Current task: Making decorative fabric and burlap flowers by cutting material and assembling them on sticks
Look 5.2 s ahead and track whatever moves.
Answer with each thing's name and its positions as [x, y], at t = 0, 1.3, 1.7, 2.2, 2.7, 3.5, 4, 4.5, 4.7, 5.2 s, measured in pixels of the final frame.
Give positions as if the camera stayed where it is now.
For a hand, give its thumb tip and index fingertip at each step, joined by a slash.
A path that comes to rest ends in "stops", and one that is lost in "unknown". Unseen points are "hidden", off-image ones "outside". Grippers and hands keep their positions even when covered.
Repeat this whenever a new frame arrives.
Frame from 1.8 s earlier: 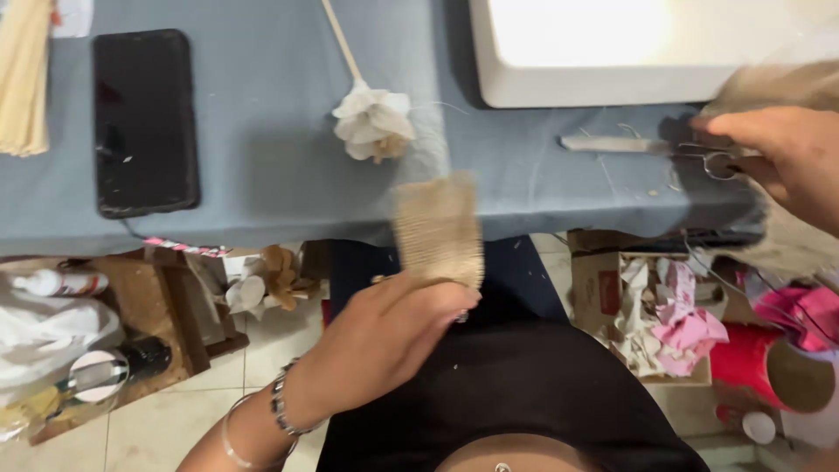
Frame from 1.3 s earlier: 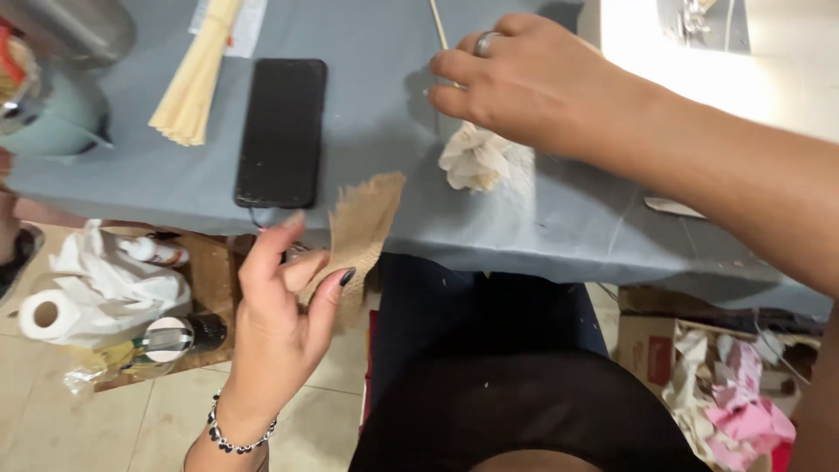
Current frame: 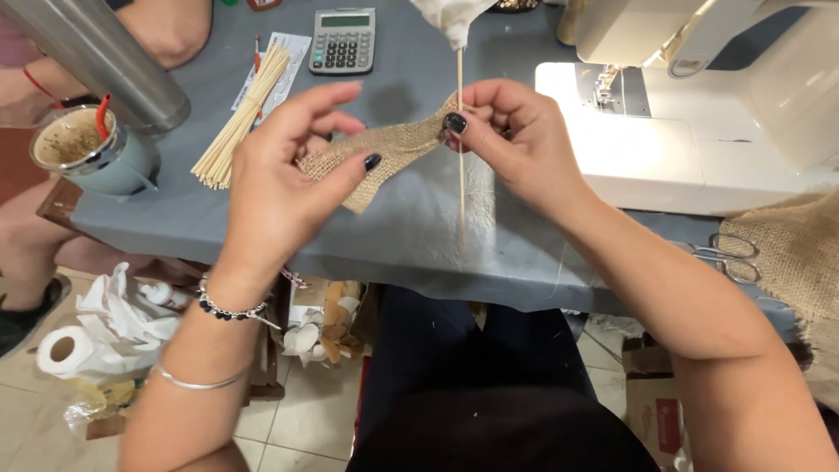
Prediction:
white fabric flower on a stick: [456, 18] [422, 42] [418, 45] [415, 51] [418, 44] [453, 60] [429, 71] [421, 46] [427, 43] [454, 30]
small burlap strip: [380, 148] [470, 82] [485, 77] [482, 86] [471, 88] [448, 135] [502, 111] [503, 94] [519, 97] [541, 110]
left hand: [369, 162]/[358, 98] [343, 120]/[410, 78] [431, 115]/[426, 95] [438, 118]/[421, 98] [424, 113]/[438, 112] [420, 154]/[423, 107] [441, 135]/[429, 120] [447, 110]/[432, 80] [453, 108]/[439, 80] [456, 103]/[446, 100]
right hand: [454, 122]/[447, 112] [442, 147]/[445, 129] [439, 159]/[441, 141] [439, 163]/[441, 146] [443, 162]/[446, 141] [452, 160]/[457, 152] [434, 170]/[440, 153] [455, 140]/[459, 127] [466, 122]/[473, 98] [480, 115]/[492, 101]

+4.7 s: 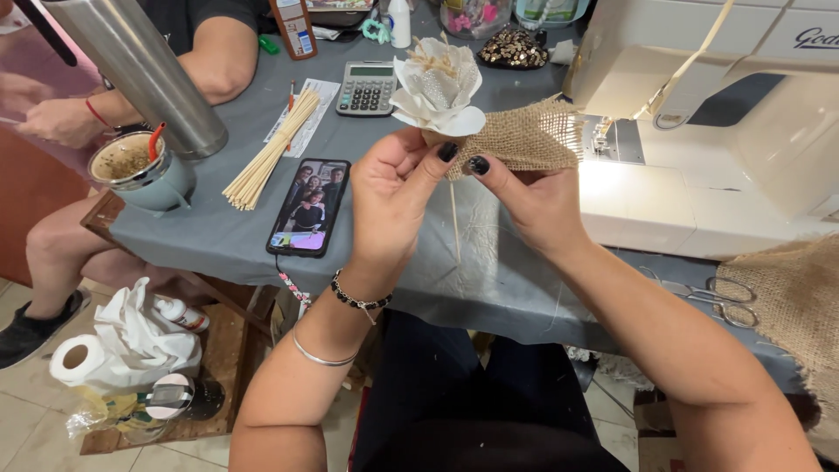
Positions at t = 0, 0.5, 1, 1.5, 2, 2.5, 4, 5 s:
white fabric flower on a stick: [438, 90] [461, 81] [493, 54] [511, 49] [507, 58] [492, 60] [564, 74] [510, 59]
small burlap strip: [515, 138] [535, 150] [511, 171] [552, 134] [573, 144] [560, 164] [477, 141] [500, 135]
left hand: [457, 144]/[447, 120] [461, 141]/[452, 137] [473, 136]/[462, 102] [480, 144]/[463, 97] [478, 152]/[479, 116] [474, 148]/[480, 128] [506, 188]/[457, 168] [486, 174]/[490, 145]
right hand: [468, 157]/[476, 137] [481, 151]/[491, 140] [491, 148]/[497, 133] [512, 140]/[535, 112] [515, 140]/[556, 127] [526, 184]/[534, 145] [516, 132]/[523, 106] [524, 113]/[513, 90]

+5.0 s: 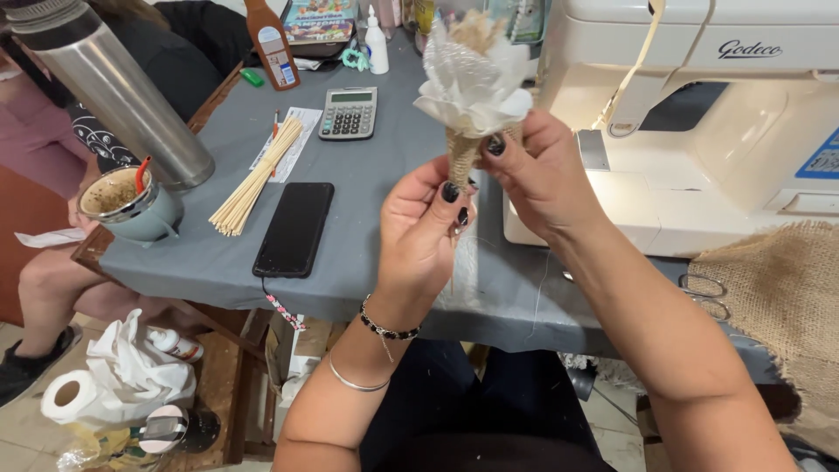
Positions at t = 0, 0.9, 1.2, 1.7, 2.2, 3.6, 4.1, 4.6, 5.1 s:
white fabric flower on a stick: [472, 81] [474, 89] [456, 64] [381, 85] [408, 154] [421, 173] stops
small burlap strip: [465, 151] [519, 155] [491, 134] [456, 119] [472, 162] [505, 255] [500, 251] [465, 256] [457, 265]
metal scissors: [690, 291] [690, 291] [690, 291] [690, 291] [690, 291] [725, 301] [563, 304] [532, 282] [529, 280]
left hand: [455, 188]/[459, 161] [460, 166]/[447, 150] [448, 169]/[446, 145] [399, 187]/[398, 153] [403, 180]/[396, 155] [469, 272]/[484, 270] [466, 269]/[496, 247] [442, 273]/[471, 245] [447, 274]/[472, 251]
right hand: [484, 130]/[475, 109] [497, 167]/[514, 152] [519, 135]/[538, 130] [511, 109]/[524, 106] [534, 149]/[545, 137] [764, 332]/[751, 309] [579, 365]/[592, 355] [542, 343]/[566, 334] [545, 349]/[571, 341]

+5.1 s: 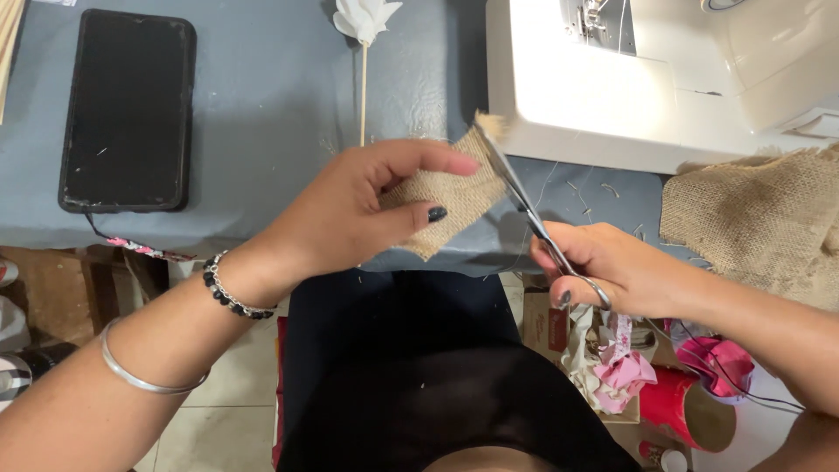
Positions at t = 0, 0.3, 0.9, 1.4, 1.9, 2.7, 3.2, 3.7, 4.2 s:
white fabric flower on a stick: [364, 18] [364, 18] [364, 18] [364, 18] [364, 18] [364, 18] outside [391, 222] [326, 173]
small burlap strip: [448, 197] [463, 198] [451, 237] [401, 357] [407, 333] [504, 17] [483, 37] [515, 69] [432, 174]
metal scissors: [524, 203] [521, 199] [537, 192] [597, 233] stops
left hand: [431, 208]/[473, 175] [436, 215]/[483, 181] [423, 251]/[457, 228] [381, 360]/[395, 345] [371, 350]/[396, 324] [356, 29]/[313, 62] [377, 21]/[367, 45] [382, 265]/[403, 237] [361, 226]/[352, 206]
right hand: [541, 292]/[562, 275] [539, 279]/[557, 259] [568, 249]/[576, 228] outside [536, 443]/[528, 356] [517, 14]/outside [495, 43]/outside [442, 99]/[472, 99] [384, 152]/[366, 146]

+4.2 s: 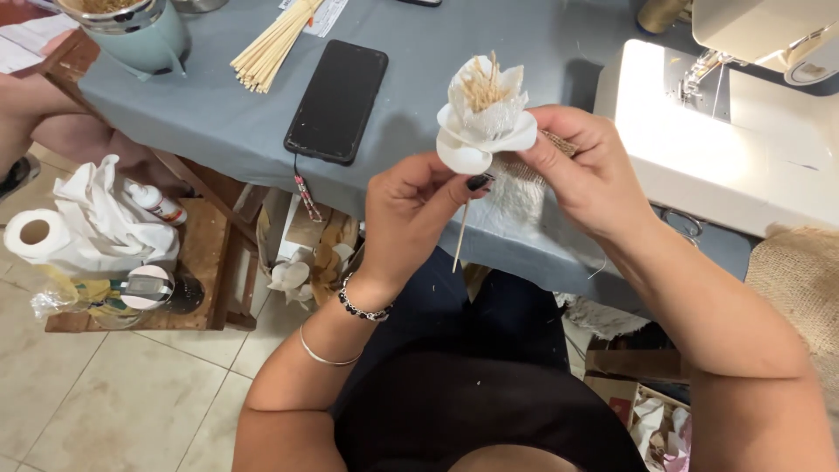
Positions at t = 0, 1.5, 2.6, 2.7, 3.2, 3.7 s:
white fabric flower on a stick: [485, 115] [531, 120] [526, 114] [526, 102] [524, 117] [497, 130]
small burlap strip: [540, 151] [517, 165] [554, 172] [554, 167] [567, 153] [551, 182]
left hand: [482, 177]/[478, 165] [445, 190]/[457, 162] [481, 188]/[487, 164] [482, 188]/[488, 167] [485, 190]/[486, 169] [482, 189]/[471, 181]
right hand: [512, 129]/[500, 125] [515, 173]/[543, 87] [508, 162]/[561, 72] [508, 161]/[559, 74] [532, 149]/[547, 151] [507, 177]/[525, 162]

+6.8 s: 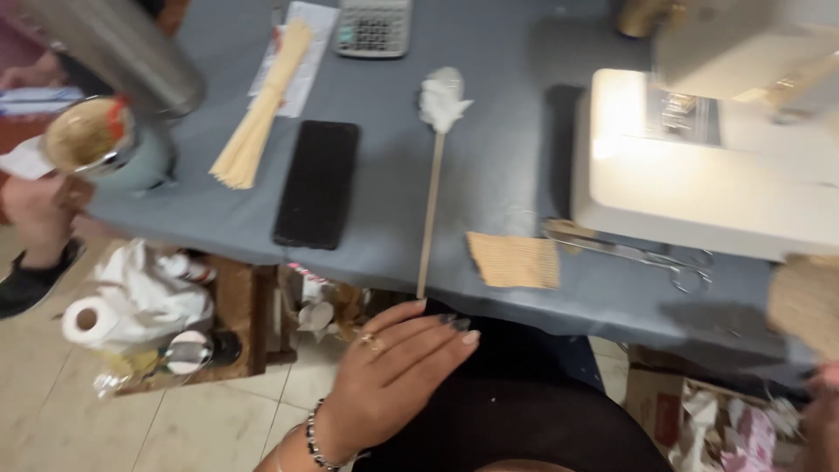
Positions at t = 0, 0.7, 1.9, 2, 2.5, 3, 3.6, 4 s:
pale blue mate cup with red straw: [107, 144] [88, 138] [391, 318] [388, 320] [289, 264] [81, 138] [77, 126] [79, 130]
left hand: [461, 347]/[468, 341] [139, 140]/outside [407, 398]/[327, 239] [404, 399]/[328, 238] [327, 325]/[200, 191] [129, 148]/outside [116, 152]/[10, 80] [35, 232]/[6, 225]
right hand: [815, 358]/[787, 359] [747, 293]/[725, 314] [754, 306]/[737, 318] [755, 299]/[734, 317] [759, 300]/[743, 321] [759, 293]/[738, 318] [742, 288]/[716, 310] [733, 291]/[708, 315]

